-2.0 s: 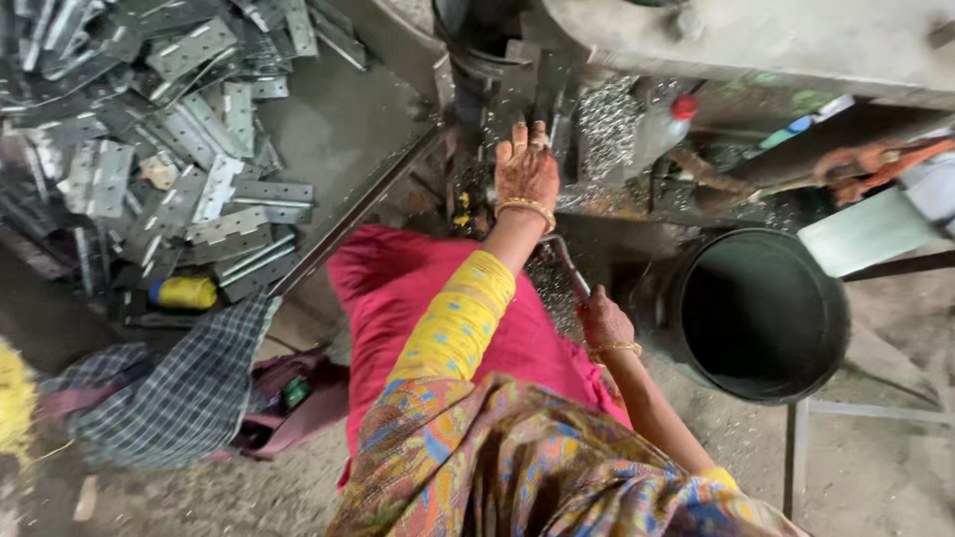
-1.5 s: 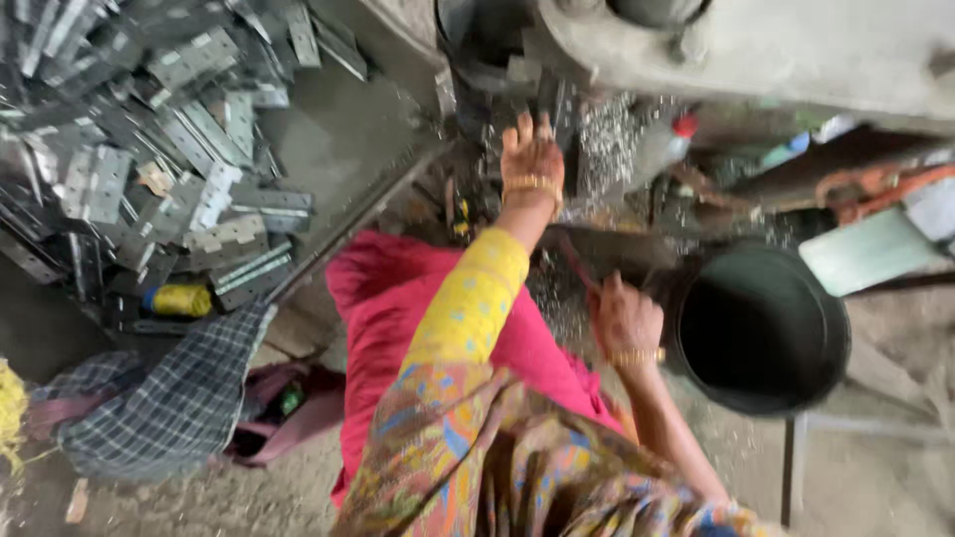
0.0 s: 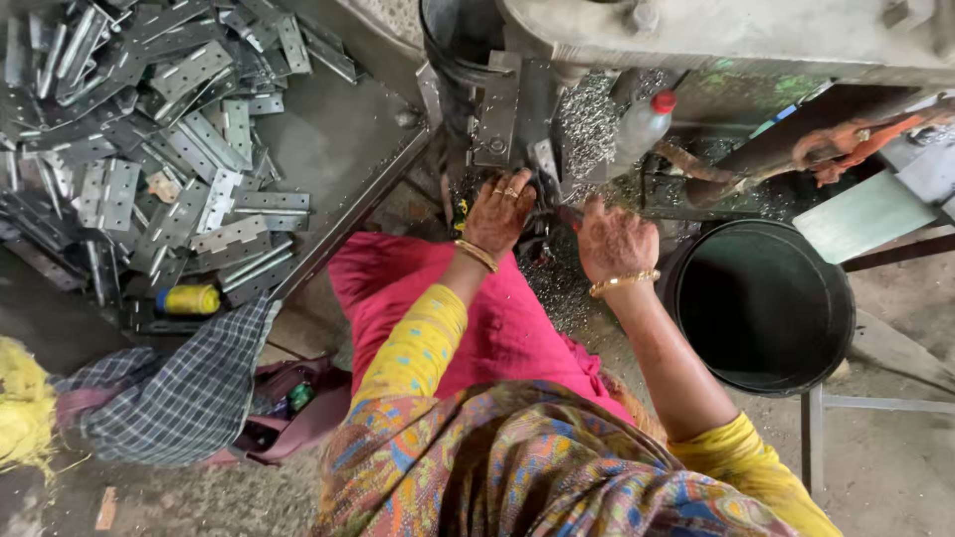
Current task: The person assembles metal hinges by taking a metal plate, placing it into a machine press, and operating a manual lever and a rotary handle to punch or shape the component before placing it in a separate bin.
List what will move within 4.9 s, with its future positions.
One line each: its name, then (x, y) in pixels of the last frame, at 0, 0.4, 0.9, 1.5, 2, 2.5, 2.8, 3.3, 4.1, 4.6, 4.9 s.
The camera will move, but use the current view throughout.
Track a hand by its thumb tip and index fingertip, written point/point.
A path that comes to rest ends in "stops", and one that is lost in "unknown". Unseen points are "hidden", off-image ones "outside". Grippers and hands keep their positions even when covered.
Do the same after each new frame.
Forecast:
bent metal lever handle: (567, 216) (575, 223) (554, 265) (566, 263) (552, 272) (549, 275) (556, 255) (563, 253) (560, 262) (556, 271) (553, 262)
steel hinge: (545, 164) (544, 148) (528, 149) (528, 143) (522, 134) (516, 117) (528, 93) stops
steel hinge: (272, 210) (272, 210) (272, 210) (272, 210) (272, 210) (272, 210) (272, 210) (273, 197) (520, 152) (527, 160) (522, 142)
left hand: (532, 203)/(531, 179) (558, 161)/(554, 158) (535, 168)/(528, 154) (526, 161)/(523, 152) (527, 161)/(518, 153) (524, 151)/(515, 122) (413, 157)/(396, 165) (293, 200)/(301, 174) (526, 179)/(519, 157) (527, 179)/(521, 154) (531, 164)/(525, 144)
right hand: (587, 220)/(599, 214) (582, 232)/(595, 218) (570, 300)/(585, 294) (582, 294)/(599, 289) (565, 300)/(585, 294) (552, 312)/(566, 301) (567, 299)/(587, 284) (581, 299)/(598, 292) (575, 301)/(589, 284) (561, 303)/(577, 297) (560, 292)/(580, 291)

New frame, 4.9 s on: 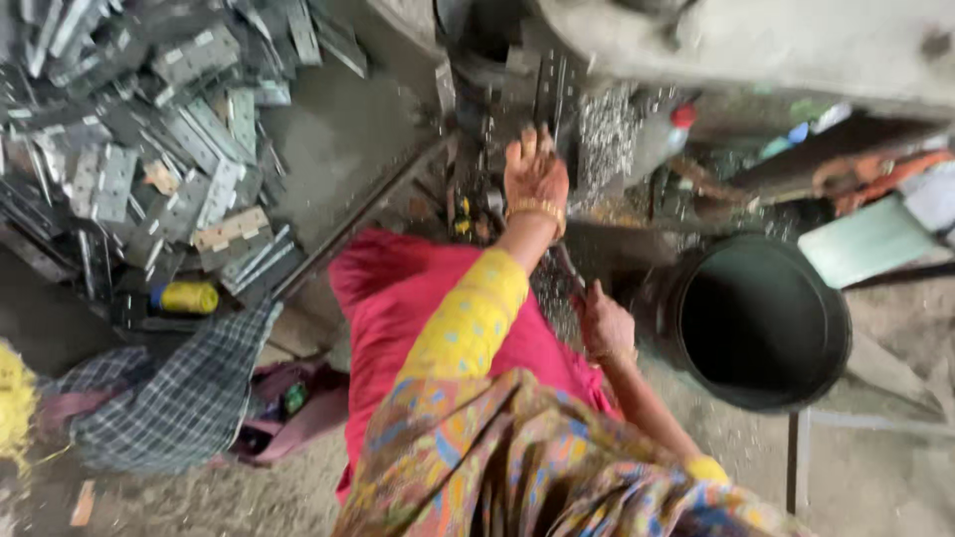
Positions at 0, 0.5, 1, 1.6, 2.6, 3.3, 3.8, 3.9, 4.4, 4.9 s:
bent metal lever handle: (567, 263) (564, 261) (573, 262) (577, 236) (576, 266) (567, 270) (571, 281) (579, 263) (574, 266) (575, 282)
steel hinge: (548, 140) (546, 130) (548, 108) (563, 89) (563, 89) hidden hidden hidden hidden hidden
steel hinge: hidden hidden hidden (557, 175) (553, 144) (552, 129) (551, 130) (557, 105) stops
tan-tinted steel hinge: (230, 236) (230, 236) (230, 236) (230, 236) (230, 236) (230, 236) (230, 236) (230, 236) (238, 230) (556, 161)
left hand: (553, 163)/(547, 142) (546, 159)/(542, 150) (548, 154)/(547, 130) (550, 201)/(557, 189) (552, 171)/(548, 158) (550, 161)/(546, 144) (543, 160)/(541, 133) (507, 171)/(502, 142) (254, 177)/(256, 169) (583, 189)/(578, 178)
right hand: (572, 292)/(592, 293) (573, 297)/(588, 296) (587, 301)/(604, 297) (597, 249)/(620, 231) (582, 303)/(600, 303) (568, 304)/(586, 295) (576, 321)/(593, 314) (595, 318)/(614, 317) (579, 315)/(599, 310) (577, 307)/(596, 303)

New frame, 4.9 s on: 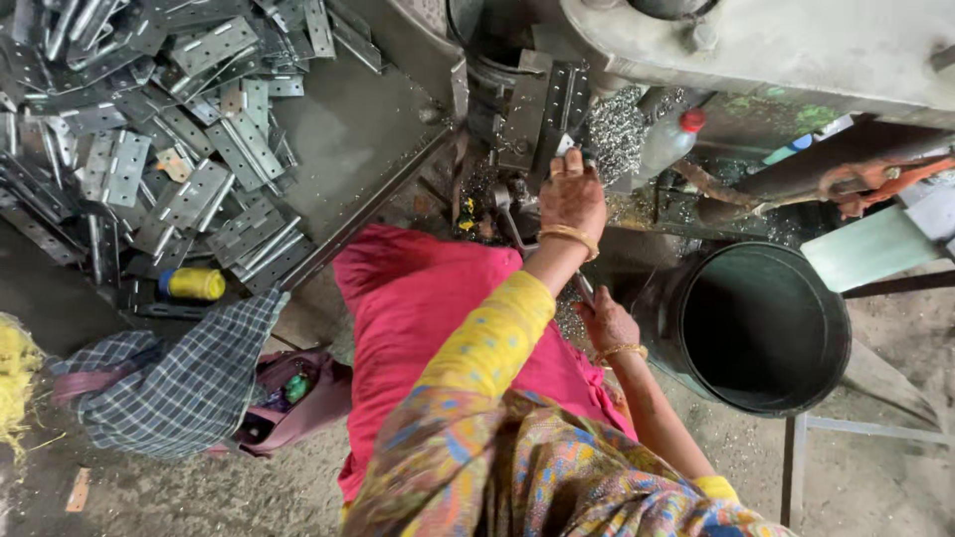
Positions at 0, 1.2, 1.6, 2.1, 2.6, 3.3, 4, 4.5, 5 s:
bent metal lever handle: (576, 276) (583, 253) (575, 254) (577, 241) (582, 238) (576, 258) (581, 258) (576, 276) (565, 255)
tan-tinted steel hinge: (564, 152) (562, 121) (564, 96) (560, 93) (560, 93) (560, 93) hidden hidden hidden
steel hinge: hidden hidden hidden (560, 176) (568, 160) (550, 143) (559, 110) (566, 108) (569, 87)
left hand: (589, 183)/(584, 172) (552, 140)/(550, 138) (554, 144)/(553, 131) (539, 205)/(545, 189) (554, 180)/(548, 173) (551, 172)/(543, 168) (553, 148)/(547, 140) (565, 156)/(561, 128) (266, 198)/(272, 196)
right hand: (578, 301)/(596, 297) (593, 296)/(612, 291) (588, 300)/(607, 291) (592, 260)/(612, 246) (595, 262)/(613, 242) (583, 287)/(602, 285) (584, 294)/(605, 292) (577, 304)/(595, 297) (571, 303)/(590, 294)

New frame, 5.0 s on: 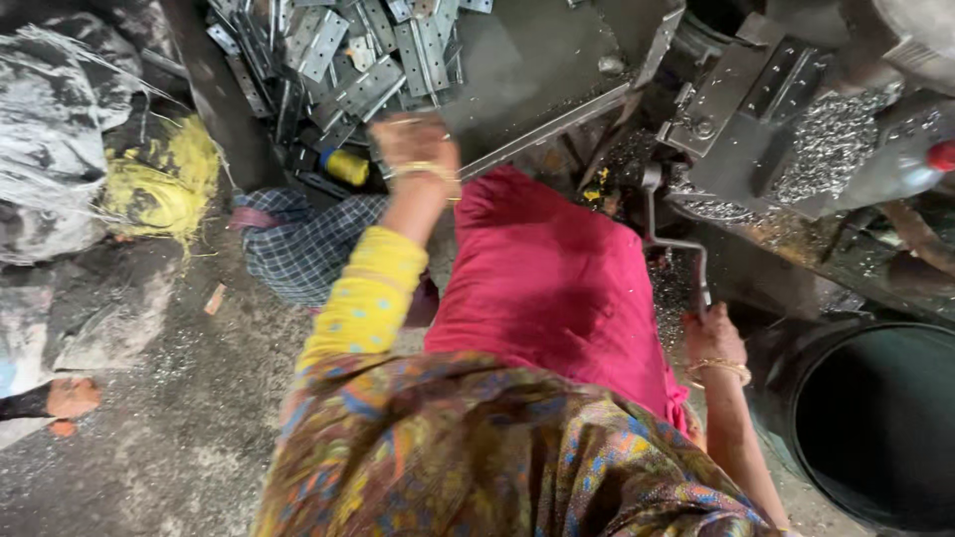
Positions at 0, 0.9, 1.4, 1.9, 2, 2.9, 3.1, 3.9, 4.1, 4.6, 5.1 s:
bent metal lever handle: (698, 260) (697, 267) (717, 270) (712, 279) (713, 259) (713, 269) (709, 262) (725, 259) (725, 256) (705, 267) (717, 271)
dark steel hinge: (410, 122) (749, 125) (760, 130) (751, 140) (763, 116) (788, 98) (796, 62) stops
steel hinge: hidden hidden hidden hidden hidden hidden hidden (790, 121) (752, 149) (759, 122) (764, 119)
left hand: (433, 115)/(438, 115) (733, 148)/(735, 135) (736, 157)/(733, 144) (722, 165)/(723, 148) (732, 160)/(734, 138) (749, 143)/(756, 115) (752, 134)/(760, 108) (788, 146)/(787, 124) (713, 183)/(719, 161) (730, 167)/(727, 152) (735, 157)/(730, 149)
right hand: (687, 311)/(711, 308) (692, 308)/(714, 310) (710, 299)/(732, 302) (704, 308)/(729, 316) (705, 303)/(732, 313) (703, 310)/(724, 310) (696, 306)/(720, 310) (716, 279)/(746, 276) (721, 285)/(747, 280) (703, 300)/(725, 308) (708, 308)/(727, 315)

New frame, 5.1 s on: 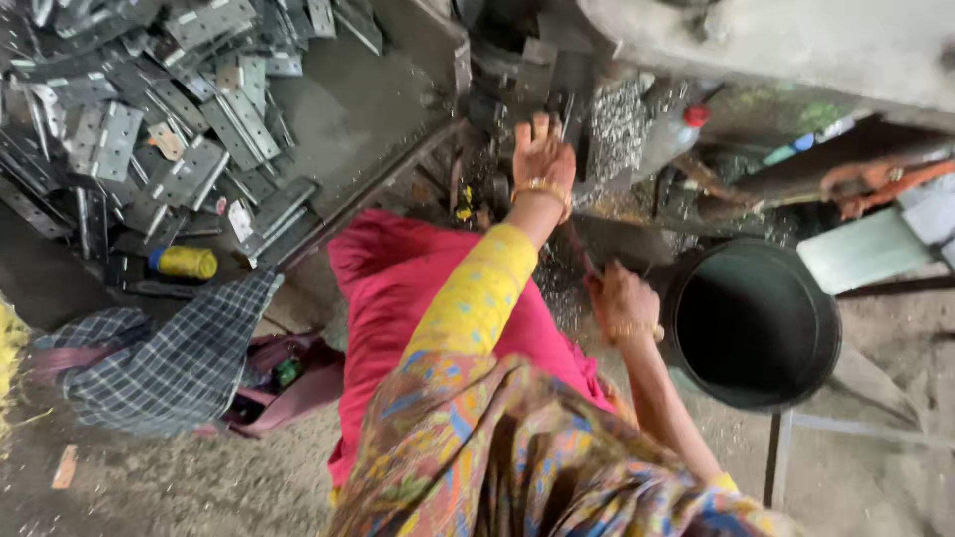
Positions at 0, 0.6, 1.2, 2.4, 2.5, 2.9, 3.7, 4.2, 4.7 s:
steel hinge: (561, 119) (573, 99) (578, 68) (578, 68) (578, 68) (578, 68) (578, 68) hidden hidden
steel hinge: hidden hidden hidden (557, 145) (562, 139) (567, 118) (567, 110) (574, 83) (582, 76)
left hand: (559, 152)/(553, 145) (562, 144)/(557, 124) (450, 137)/(446, 131) (560, 184)/(552, 153) (565, 177)/(551, 147) (557, 152)/(554, 133) (559, 143)/(555, 123) (556, 143)/(555, 111) (552, 188)/(556, 169)
right hand: (585, 285)/(602, 286) (576, 295)/(594, 283) (585, 299)/(603, 294) (576, 289)/(595, 280) (587, 281)/(607, 269) (580, 282)/(602, 280) (575, 290)/(595, 290) (580, 282)/(601, 282) (588, 276)/(610, 260)

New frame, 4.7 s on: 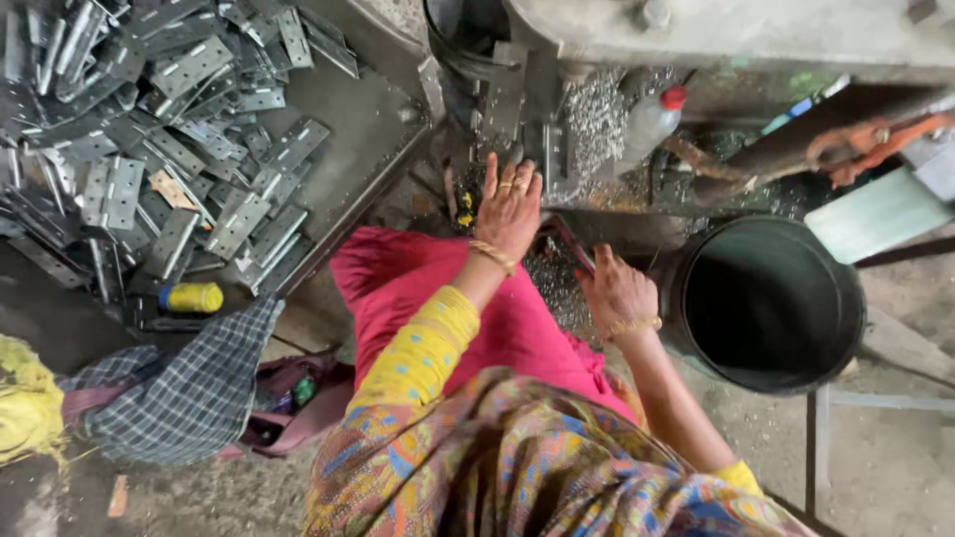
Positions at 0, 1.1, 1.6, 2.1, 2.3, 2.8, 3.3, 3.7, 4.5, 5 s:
steel hinge: (552, 155) (536, 137) (527, 124) (523, 108) (532, 102) (542, 75) (516, 82) stops
steel hinge: (295, 152) (295, 152) (295, 152) (295, 152) (295, 152) (295, 152) (274, 150) (276, 151) (529, 142) (546, 128)
left hand: (535, 189)/(538, 170) (539, 163)/(533, 152) (541, 158)/(535, 150) (543, 147)/(537, 139) (544, 141)/(539, 123) (550, 115)/(547, 100) (280, 148)/(277, 146) (293, 152)/(277, 135) (538, 164)/(536, 146) (548, 156)/(543, 140)
right hand: (580, 273)/(601, 255) (575, 273)/(594, 271) (570, 278)/(590, 272) (577, 282)/(593, 273) (574, 285)/(594, 277) (571, 286)/(589, 280) (575, 297)/(593, 294) (571, 294)/(588, 285) (583, 283)/(601, 271) (586, 289)/(605, 278)

